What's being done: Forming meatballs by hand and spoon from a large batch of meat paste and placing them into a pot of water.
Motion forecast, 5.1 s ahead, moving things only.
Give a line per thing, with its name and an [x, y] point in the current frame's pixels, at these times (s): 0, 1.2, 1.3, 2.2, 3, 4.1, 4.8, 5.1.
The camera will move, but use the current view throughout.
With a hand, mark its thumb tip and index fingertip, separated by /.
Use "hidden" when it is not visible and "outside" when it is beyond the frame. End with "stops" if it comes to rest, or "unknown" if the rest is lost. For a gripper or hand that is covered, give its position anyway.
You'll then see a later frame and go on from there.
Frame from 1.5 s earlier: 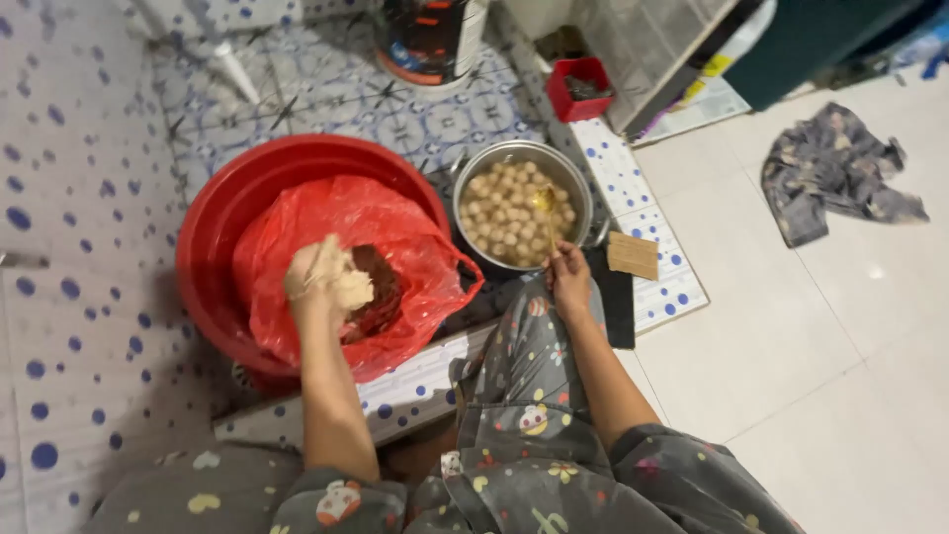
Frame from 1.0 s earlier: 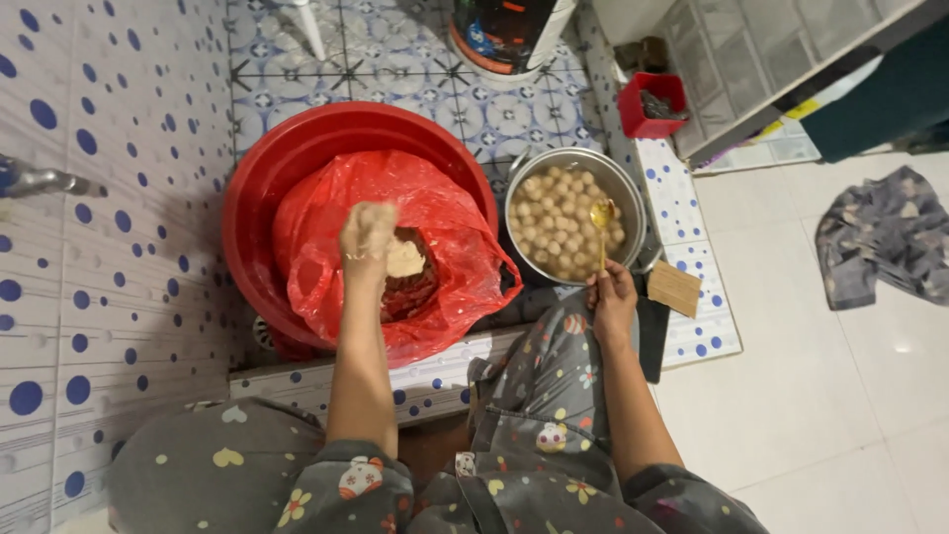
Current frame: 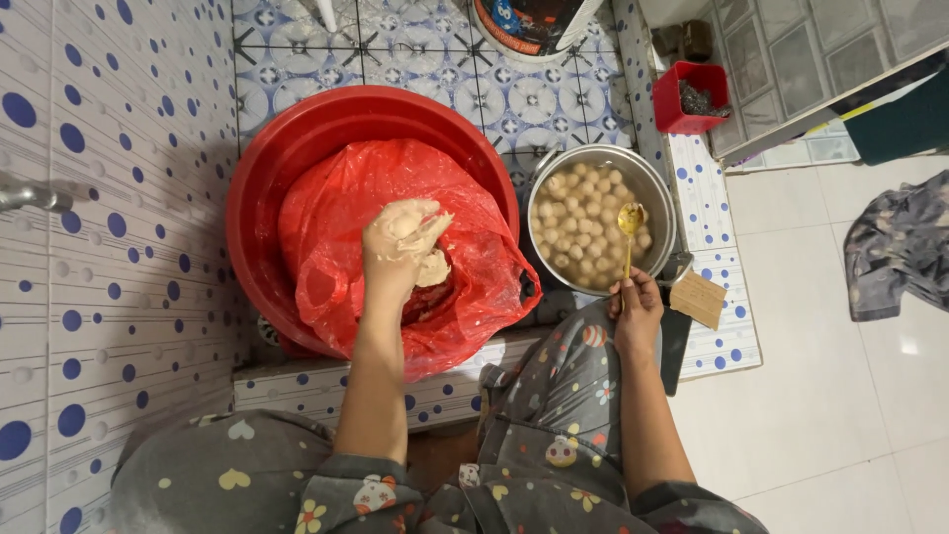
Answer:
gold spoon: [629, 237] [451, 221] [449, 223] [639, 214] [690, 297] [584, 258] [715, 315] [671, 329]
handful of meat paste: [417, 242] [428, 262] [430, 264] [405, 246] [386, 244] [412, 247] [415, 246] [419, 251]
meatball: hidden [413, 233] [415, 233] [628, 194] hidden hidden hidden hidden
left hand: [450, 221]/[429, 206] [459, 233]/[428, 233] [452, 235]/[435, 234] [420, 260]/[412, 258] [398, 267]/[390, 272] [412, 232]/[404, 205] [410, 215]/[414, 214] [384, 221]/[412, 230]
right hand: [629, 278]/[629, 270] [508, 255]/[490, 242] [501, 259]/[485, 247] [653, 241]/[647, 230] [684, 327]/[681, 333] [581, 295]/[566, 300] [701, 348]/[688, 347] [664, 357]/[660, 366]

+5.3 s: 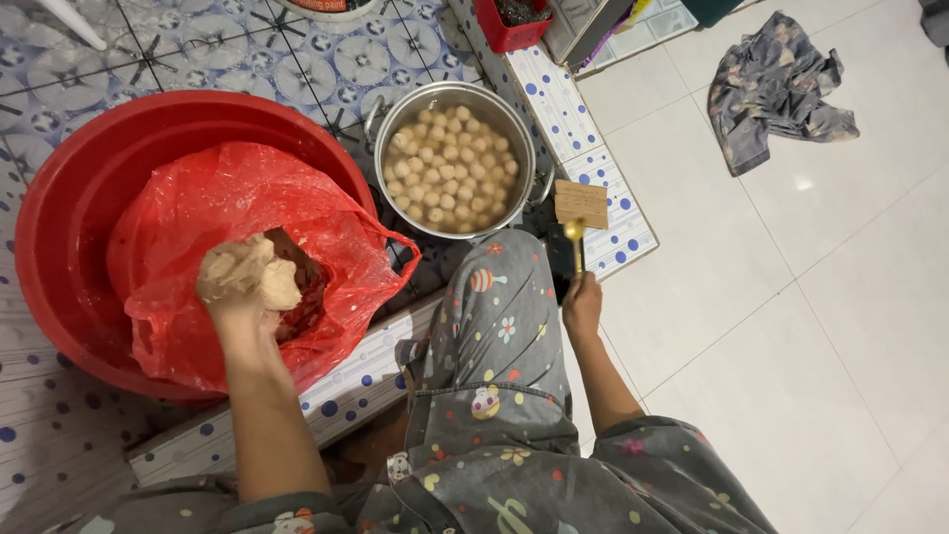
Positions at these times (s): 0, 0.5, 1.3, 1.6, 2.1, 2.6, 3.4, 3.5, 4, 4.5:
gold spoon: [577, 245] [430, 256] [341, 244] [560, 203] [591, 230] [590, 229] [417, 244] [405, 238] stops
handful of meat paste: [262, 277] [273, 275] [297, 271] [280, 274] [275, 270] [276, 276] [274, 275] [275, 276] [270, 268] [257, 264]
left hand: [237, 245]/[246, 257] [244, 242]/[253, 242] [309, 231]/[298, 228] [294, 252]/[270, 252] [268, 247]/[255, 264] [291, 252]/[263, 272] [283, 249]/[259, 244] [287, 252]/[256, 251] [285, 232]/[264, 222] [278, 226]/[269, 242]
right hand: [580, 275]/[575, 281] [453, 293]/[440, 296] [380, 282]/[374, 288] [559, 211]/[546, 224] [549, 269]/[581, 266] [548, 265]/[581, 262] [410, 298]/[440, 294] [410, 292]/[431, 293] [432, 277]/[424, 290] [434, 278]/[424, 291]

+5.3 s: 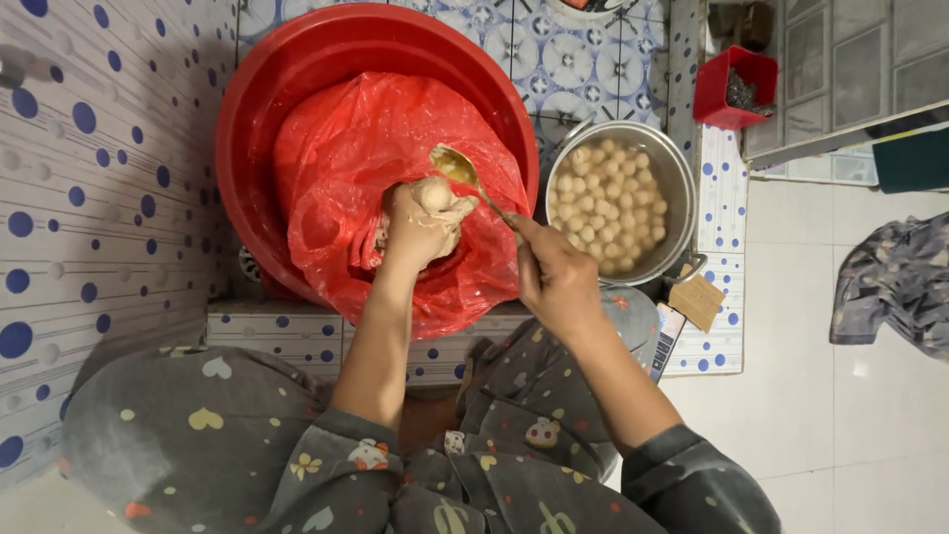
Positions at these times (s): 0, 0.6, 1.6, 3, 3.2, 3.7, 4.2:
gold spoon: [474, 184] [510, 235] [684, 215] [645, 204] [644, 206] [649, 202] [653, 209]
handful of meat paste: [437, 223] [432, 217] [410, 220] [426, 215] [432, 216] [445, 224] [435, 214]
meatball: [433, 194] [493, 214] hidden hidden hidden hidden hidden
left hand: [469, 198]/[455, 209] [454, 215]/[445, 215] [430, 241]/[423, 221] [441, 187]/[437, 187] [446, 162]/[446, 192] [455, 184]/[434, 202] [462, 192]/[456, 176]
right hand: [524, 241]/[509, 221] [547, 274]/[538, 264] [681, 249]/[682, 230] [639, 245]/[643, 235] [637, 246]/[641, 232] [640, 242]/[644, 229] [648, 250]/[652, 236]

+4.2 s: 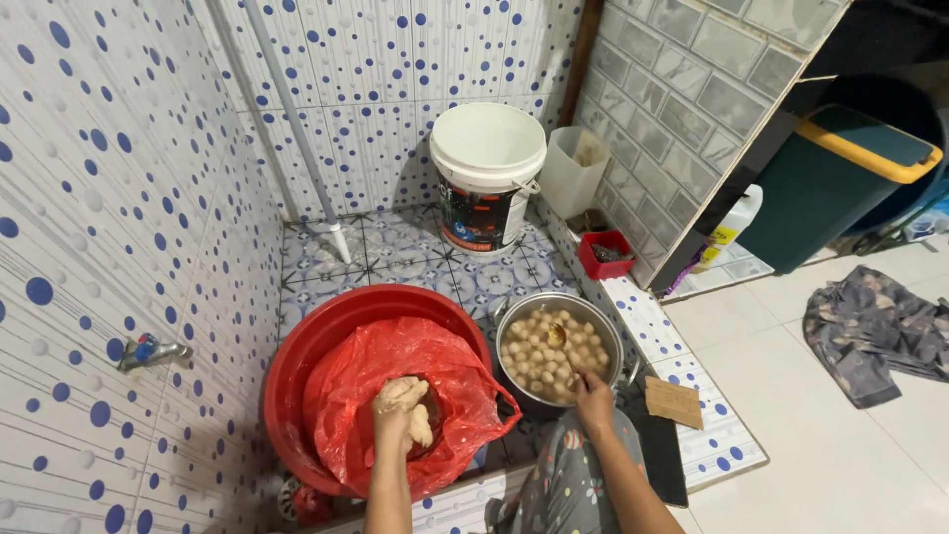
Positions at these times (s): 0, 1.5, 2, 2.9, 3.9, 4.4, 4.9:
gold spoon: [564, 350] [563, 353] [563, 354] [420, 390] [555, 342] [489, 387] [462, 436]
handful of meat paste: [409, 409] [406, 410] [412, 411] [418, 427] [410, 418] [411, 409] [418, 404]
left hand: [421, 386]/[415, 380] [427, 377]/[415, 376] [435, 385]/[416, 390] [439, 397]/[425, 403] [422, 402]/[417, 410] [416, 378]/[404, 391] [450, 401]/[439, 386]
right hand: [578, 378]/[577, 369] [577, 381]/[574, 373] [576, 384]/[575, 376] [463, 413]/[449, 403] [571, 364]/[565, 354] [520, 412]/[514, 405] [489, 448]/[484, 459]

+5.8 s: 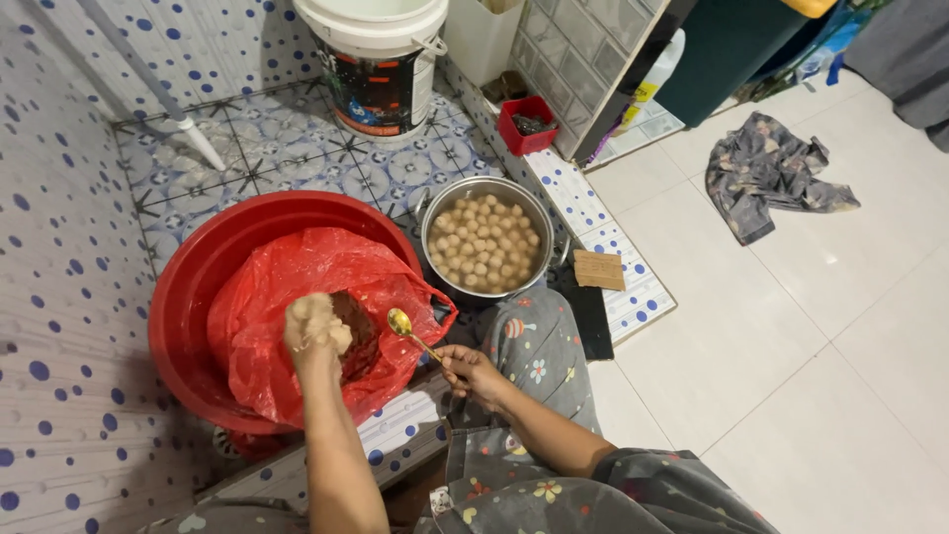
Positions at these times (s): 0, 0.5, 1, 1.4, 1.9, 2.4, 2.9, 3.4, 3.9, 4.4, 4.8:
gold spoon: [414, 337] [417, 327] [419, 330] [421, 326] [385, 301] [351, 328] [473, 270] [527, 246] [462, 306] [491, 335] [467, 356]
handful of meat paste: [319, 325] [335, 331] [336, 331] [342, 337] [344, 345] [365, 355] [358, 342] [356, 338] [390, 328] [438, 326] [360, 360]
meatball: hidden hidden hidden hidden hidden [342, 330] [452, 262] hidden hidden hidden hidden
left hand: [322, 298]/[315, 307] [341, 308]/[331, 309] [346, 298]/[339, 298] [363, 306]/[346, 323] [369, 321]/[357, 315] [371, 320]/[362, 325] [369, 324]/[366, 325] [367, 318]/[358, 326] [384, 291]/[369, 303] [478, 312]/[458, 303] [370, 348]/[369, 334]
right hand: [443, 358]/[436, 351] [444, 353]/[435, 343] [445, 355]/[437, 346] [448, 353]/[440, 345] [435, 322]/[422, 312] [403, 345]/[383, 340] [502, 289]/[498, 291] [549, 264]/[540, 253] [511, 308]/[499, 307] [512, 328]/[499, 331] [523, 348]/[507, 355]

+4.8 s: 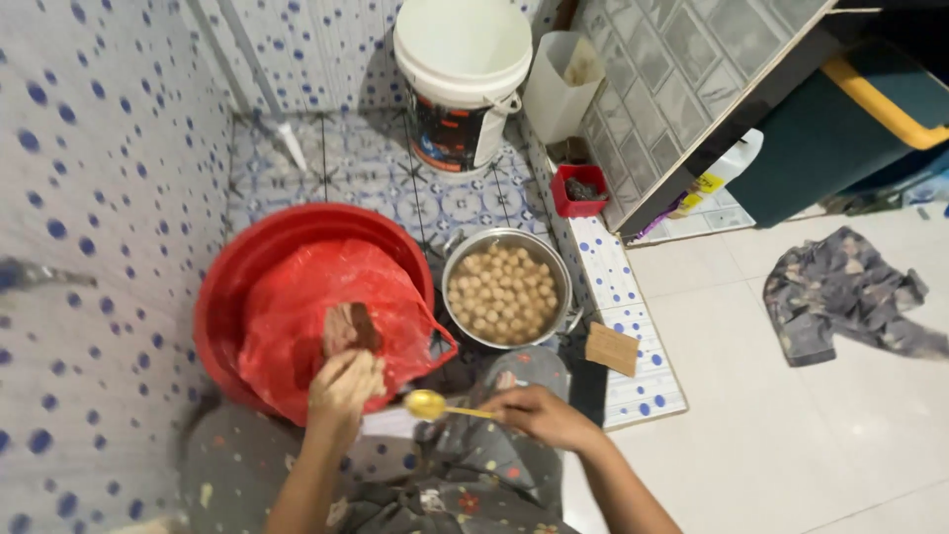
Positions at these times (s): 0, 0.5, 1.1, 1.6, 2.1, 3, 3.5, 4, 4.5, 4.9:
gold spoon: [448, 408] [556, 397] [424, 339] [395, 335] [395, 340] [395, 349] [361, 351] [341, 372] [427, 355] [491, 331]
handful of meat paste: [351, 381] [260, 451] [317, 359] [337, 361] [336, 373] [334, 381] [339, 382] [356, 396] [348, 385] [347, 384]
meatball: hidden hidden hidden [329, 346] [329, 359] [323, 366] [336, 369] [346, 371] [409, 343] [479, 327]
left hand: [363, 373]/[367, 359] [275, 429]/[286, 426] [332, 334]/[338, 336] [357, 349]/[339, 354] [358, 362]/[348, 349] [359, 364]/[342, 363] [369, 364]/[354, 351] [373, 371]/[362, 374] stops
right hand: [504, 417]/[486, 418] [589, 436]/[570, 426] [464, 371]/[455, 358] [435, 366]/[427, 354] [434, 371]/[426, 358] [434, 383]/[425, 369] [413, 392]/[392, 370] [384, 403]/[365, 385] [461, 380]/[453, 375] [509, 353]/[503, 344]

